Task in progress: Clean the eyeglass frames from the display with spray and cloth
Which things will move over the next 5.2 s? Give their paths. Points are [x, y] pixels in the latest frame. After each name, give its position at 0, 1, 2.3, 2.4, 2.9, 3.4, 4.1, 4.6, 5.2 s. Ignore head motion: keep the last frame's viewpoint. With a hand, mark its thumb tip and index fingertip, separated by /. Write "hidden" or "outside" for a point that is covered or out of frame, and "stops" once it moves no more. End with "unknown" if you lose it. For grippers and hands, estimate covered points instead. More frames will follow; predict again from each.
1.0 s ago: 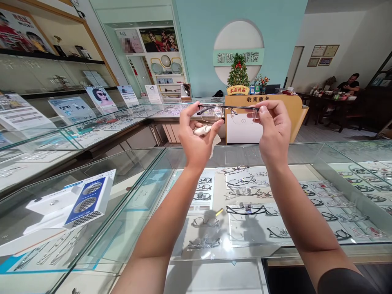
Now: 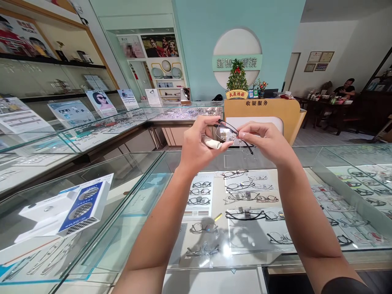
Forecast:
dark thin-framed eyeglasses: [229, 133] [220, 114] [255, 214] [255, 218] [256, 231] [257, 228] [256, 226] [249, 223] [249, 223]
cream cleaning cloth: [212, 143] [217, 158] [245, 205] [244, 213] [251, 230] [252, 225] [252, 222] [249, 216] [247, 199]
left hand: [236, 147]/[221, 120] [232, 128]/[228, 133] [253, 211]/[250, 216] [250, 219]/[249, 222] [245, 231]/[248, 235] [248, 227]/[250, 232] [250, 226]/[250, 230] [249, 220]/[250, 223] [247, 204]/[247, 202]
right hand: [237, 135]/[239, 141] [229, 134]/[223, 132] [266, 220]/[264, 218] [267, 231]/[262, 224] [295, 218]/[296, 222] [301, 219]/[299, 223] stops

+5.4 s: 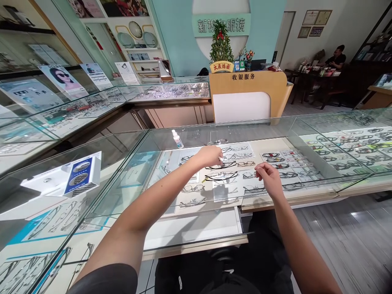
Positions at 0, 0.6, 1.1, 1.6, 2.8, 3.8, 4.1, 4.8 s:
black round-rimmed eyeglasses: [218, 142] [209, 137] [205, 142] [207, 141] [201, 135] [191, 134] [200, 138] [210, 140]
cream cleaning cloth: [219, 160] [193, 147] [179, 143] [182, 142] [178, 145] [177, 141] [179, 142] [182, 145]
left hand: [221, 164]/[220, 164] [206, 134]/[204, 140] [199, 139]/[199, 144] [201, 141]/[202, 142] [194, 137]/[195, 138] [187, 132]/[188, 136] [196, 137]/[197, 139] [200, 141]/[201, 139]
right hand: [257, 166]/[257, 172] [224, 140]/[227, 146] [201, 142]/[204, 143] [201, 140]/[205, 143] [218, 129]/[218, 123] [209, 141]/[207, 143] [203, 146]/[202, 142] [204, 144]/[203, 141]

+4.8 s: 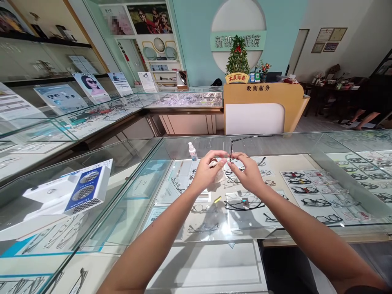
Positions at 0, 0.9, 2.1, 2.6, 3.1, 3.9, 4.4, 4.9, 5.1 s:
black round-rimmed eyeglasses: [232, 155] [233, 151] [226, 160] [225, 162] [231, 159] [235, 156] stops
cream cleaning cloth: [216, 171] [185, 179] stops
small white spray bottle: [193, 152] [191, 152] [214, 163] [216, 165] [215, 165] [219, 165] [173, 143] [168, 153] [171, 154]
left hand: [226, 159]/[226, 156] [197, 155]/[192, 151] [216, 152]/[219, 166] [218, 154]/[218, 168] [216, 152]/[219, 168] [226, 161]/[219, 173] [180, 145]/[179, 145] [176, 154]/[170, 152] [174, 147]/[164, 140]
right hand: [229, 163]/[228, 158] [234, 158]/[229, 158] [226, 167]/[222, 174] [224, 170]/[221, 177] [230, 160]/[226, 167] [234, 157]/[229, 164] [235, 155]/[231, 161] stops

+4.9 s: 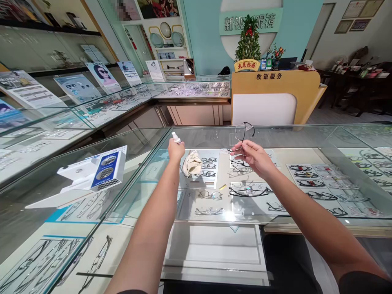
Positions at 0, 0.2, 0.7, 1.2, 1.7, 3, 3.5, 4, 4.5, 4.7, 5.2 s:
black round-rimmed eyeglasses: [243, 144] [243, 143] [243, 141] [243, 142] [243, 142] [244, 142] [245, 141] [235, 148] [237, 146] [237, 147] [235, 150]
cream cleaning cloth: [192, 164] [192, 164] [199, 167] [227, 170] [218, 179] [216, 181] [217, 156] [217, 147] [225, 151] [225, 151] [223, 144]
left hand: [183, 143]/[178, 140] [182, 135]/[172, 128] [199, 168]/[203, 165] [225, 174]/[224, 177] [218, 178]/[217, 182] [225, 173]/[221, 175] [222, 141]/[218, 148] [217, 135]/[208, 141] [228, 144]/[217, 149] [227, 143]/[216, 148] [221, 138]/[211, 145]
right hand: [242, 143]/[237, 149] [242, 144]/[237, 149] [242, 143]/[237, 150] [242, 143]/[236, 150] [242, 143]/[237, 150] [243, 142]/[238, 148] [244, 142]/[239, 148] [236, 150]/[232, 157] [236, 148]/[232, 154] [236, 147]/[232, 154] [234, 151]/[230, 159]

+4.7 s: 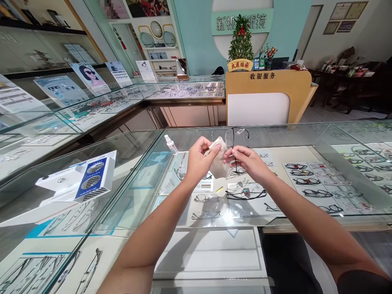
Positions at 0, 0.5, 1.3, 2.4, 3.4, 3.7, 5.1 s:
black round-rimmed eyeglasses: [232, 149] [230, 153] [226, 154] [225, 151] [223, 152] [222, 151] [240, 142]
cream cleaning cloth: [218, 157] [216, 150] [219, 153] [228, 148] [226, 153] [224, 153] [230, 161]
left hand: [221, 146]/[210, 151] [215, 141]/[204, 148] [221, 145]/[212, 145] [223, 148]/[225, 149] [226, 152]/[220, 157] [216, 143]/[220, 154] [236, 160]/[234, 163]
right hand: [231, 150]/[227, 157] [229, 154]/[225, 162] [225, 162]/[222, 171] [227, 159]/[225, 169] [225, 163]/[222, 172] [225, 162]/[222, 172] [240, 143]/[235, 148]

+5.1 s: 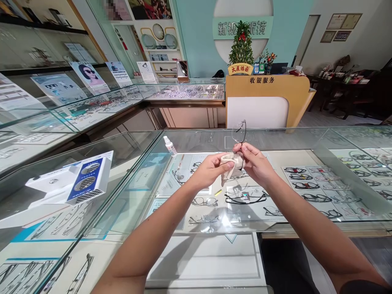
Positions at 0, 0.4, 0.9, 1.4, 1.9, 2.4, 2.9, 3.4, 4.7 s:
black round-rimmed eyeglasses: [241, 145] [235, 142] [230, 139] [231, 144] [230, 146] [227, 146] [225, 144] [224, 143] [232, 152]
cream cleaning cloth: [231, 164] [223, 159] [222, 156] [223, 156] [224, 159] [223, 161] [224, 157] [222, 157] [226, 163]
left hand: [236, 164]/[235, 166] [230, 157]/[230, 158] [226, 154]/[225, 156] [230, 154]/[226, 156] [232, 158]/[230, 157] [228, 151]/[228, 160] [225, 149]/[228, 155] [224, 150]/[225, 158] [231, 156]/[231, 163]
right hand: [241, 146]/[235, 151] [240, 160]/[234, 144] [236, 159]/[237, 147] [236, 160]/[230, 143] [232, 163]/[226, 145] [233, 168]/[221, 151] [235, 159]/[237, 155] [232, 161]/[238, 152] [235, 163]/[225, 148]

